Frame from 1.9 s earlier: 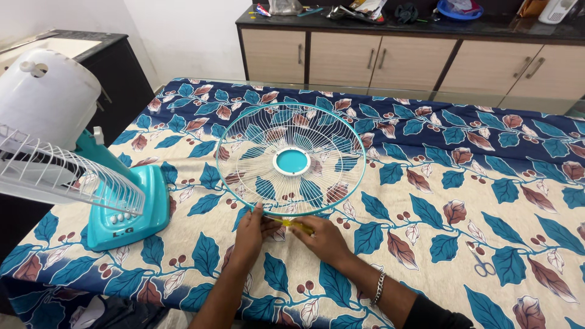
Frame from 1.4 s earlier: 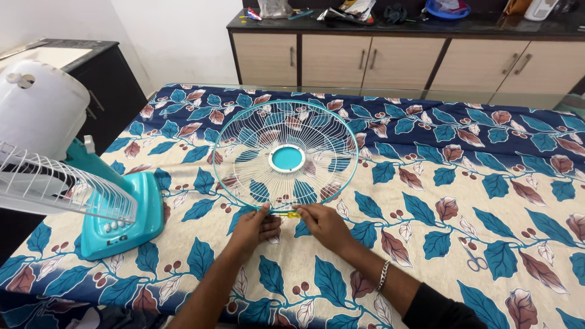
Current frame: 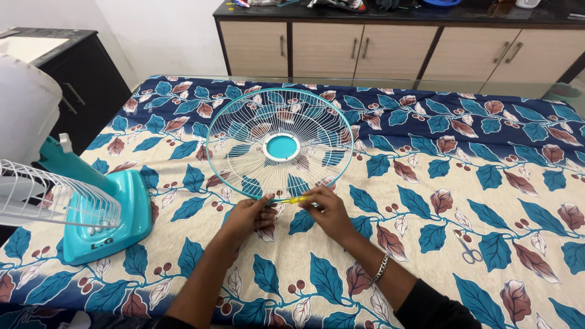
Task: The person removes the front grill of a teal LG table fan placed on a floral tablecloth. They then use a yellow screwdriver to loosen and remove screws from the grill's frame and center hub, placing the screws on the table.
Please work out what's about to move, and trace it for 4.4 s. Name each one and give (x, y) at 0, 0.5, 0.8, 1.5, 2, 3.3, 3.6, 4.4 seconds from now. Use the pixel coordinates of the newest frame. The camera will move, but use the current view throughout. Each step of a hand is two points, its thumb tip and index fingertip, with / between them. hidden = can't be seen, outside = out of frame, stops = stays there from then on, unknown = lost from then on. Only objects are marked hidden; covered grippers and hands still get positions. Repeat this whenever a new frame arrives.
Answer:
yellow screwdriver: (294, 200) (293, 212) (292, 214) (290, 212) (288, 215) (291, 213) stops
right hand: (303, 208)/(300, 204) (298, 214)/(301, 215) (294, 223)/(298, 213) (296, 216)/(294, 209) (291, 218)/(295, 220) (295, 217)/(296, 211) stops

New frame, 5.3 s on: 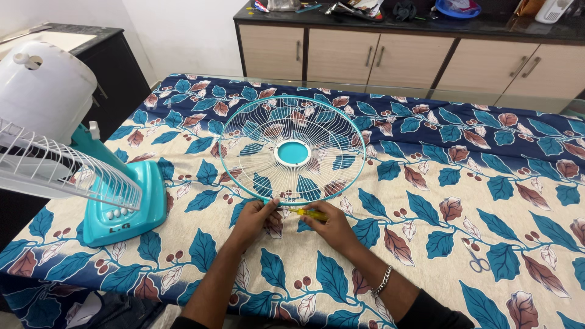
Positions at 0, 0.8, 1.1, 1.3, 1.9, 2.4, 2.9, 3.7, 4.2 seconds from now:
left hand: (276, 200)/(278, 214) (274, 200)/(277, 213) (274, 201)/(276, 215) (274, 200)/(276, 215) (275, 201)/(277, 215) (275, 201)/(276, 214) (276, 196)/(280, 211) (278, 189)/(283, 203) (278, 189)/(283, 204)
right hand: (303, 218)/(304, 210) (303, 218)/(303, 215) (303, 219)/(304, 216) (302, 219)/(303, 214) (303, 221)/(304, 214) (301, 222)/(303, 213) (304, 218)/(305, 210) (311, 204)/(309, 200) (306, 211)/(307, 211)

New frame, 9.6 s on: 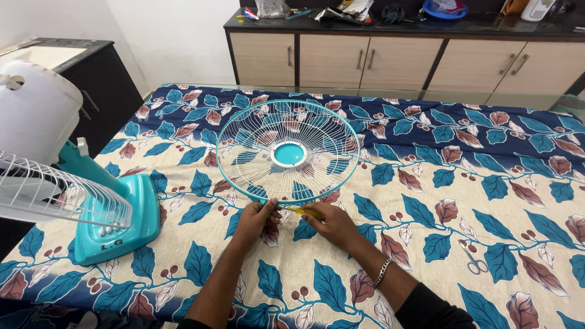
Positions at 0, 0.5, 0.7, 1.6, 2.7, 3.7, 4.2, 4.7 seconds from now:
teal grill rim ring: (289, 152) (289, 152) (289, 152) (288, 152) (288, 151) (289, 157) (288, 165) (288, 178)
yellow screwdriver: (302, 211) (302, 211) (302, 211) (303, 213) (308, 203) (317, 195) (333, 190) (409, 186)
left hand: (273, 199)/(279, 212) (274, 200)/(279, 212) (275, 200)/(280, 213) (275, 202)/(280, 212) (263, 194)/(273, 208) (273, 209)/(272, 198) (278, 225)/(277, 218) (284, 244)/(286, 234)
right hand: (303, 217)/(303, 209) (304, 219)/(303, 207) (306, 215)/(303, 208) (305, 218)/(305, 214) (309, 208)/(311, 202) (314, 202)/(313, 193) (327, 194)/(326, 195) (400, 188)/(407, 180)

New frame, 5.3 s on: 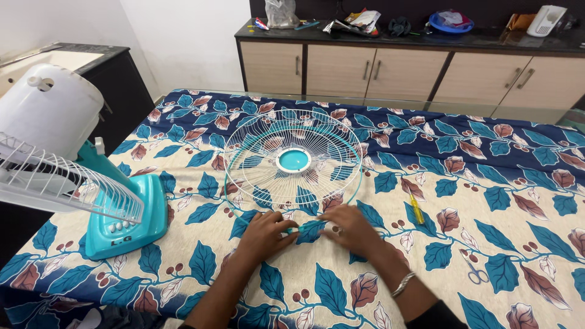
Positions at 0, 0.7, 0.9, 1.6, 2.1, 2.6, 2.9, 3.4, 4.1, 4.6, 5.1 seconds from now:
yellow screwdriver: (415, 207) (415, 207) (415, 207) (415, 207) (415, 207) (415, 207) (415, 207) (416, 200) (313, 227) (312, 231) (310, 231)
left hand: (296, 238)/(294, 229) (297, 240)/(302, 229) (295, 240)/(303, 228) (302, 238)/(301, 230) (298, 241)/(306, 232) (293, 240)/(302, 230) (280, 240)/(286, 228) (289, 234)/(289, 226) (284, 229)/(289, 221) stops
right hand: (322, 235)/(320, 218) (309, 236)/(309, 226) (310, 237)/(309, 227) (308, 236)/(309, 226) (309, 238)/(312, 231) (309, 238)/(312, 226) (353, 203)/(363, 191) (412, 199)/(421, 197) (313, 233)/(309, 223) (311, 235)/(308, 227) (310, 236)/(306, 228)

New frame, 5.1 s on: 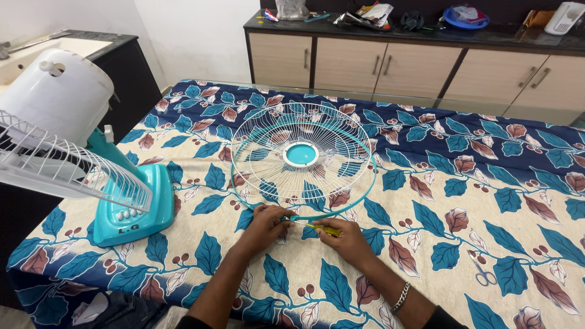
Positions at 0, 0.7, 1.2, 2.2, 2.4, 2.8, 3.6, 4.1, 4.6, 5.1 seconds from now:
right hand: (318, 233)/(314, 224) (316, 236)/(318, 228) (320, 237)/(321, 226) (321, 233)/(325, 222) (321, 232)/(324, 225) (322, 233)/(323, 224) (323, 234)/(323, 224) (324, 235)/(325, 226) (325, 232)/(324, 222) (326, 231)/(326, 221)

